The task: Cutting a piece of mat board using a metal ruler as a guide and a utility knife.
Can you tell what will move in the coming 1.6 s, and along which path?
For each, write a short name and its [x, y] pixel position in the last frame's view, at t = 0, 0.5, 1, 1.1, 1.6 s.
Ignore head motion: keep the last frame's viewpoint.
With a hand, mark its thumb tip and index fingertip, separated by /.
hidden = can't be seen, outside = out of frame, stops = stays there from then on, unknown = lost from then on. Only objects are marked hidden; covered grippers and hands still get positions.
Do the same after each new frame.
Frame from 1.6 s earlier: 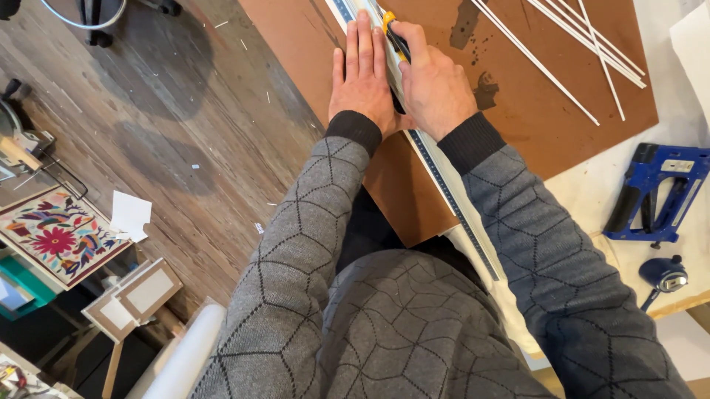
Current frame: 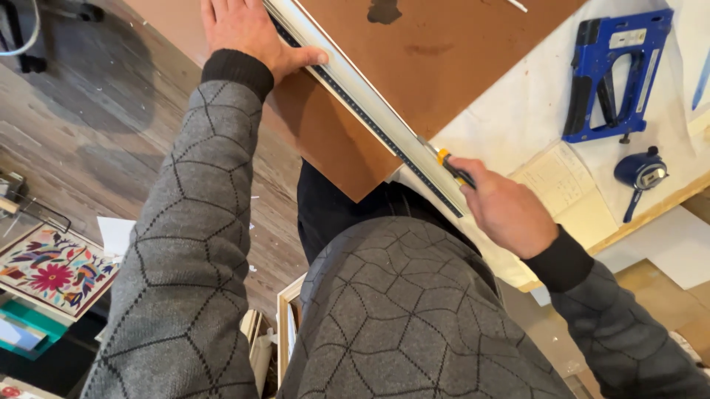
yellow and black utility knife: [454, 167] [368, 83] [387, 52] [378, 65] [463, 66]
thin white mat board strip: [309, 16] [309, 16] [309, 16] outside outside
right hand: [463, 190]/[459, 157] [376, 108]/[369, 73] [395, 78]/[393, 38] [392, 84]/[386, 45] [460, 93]/[479, 57]

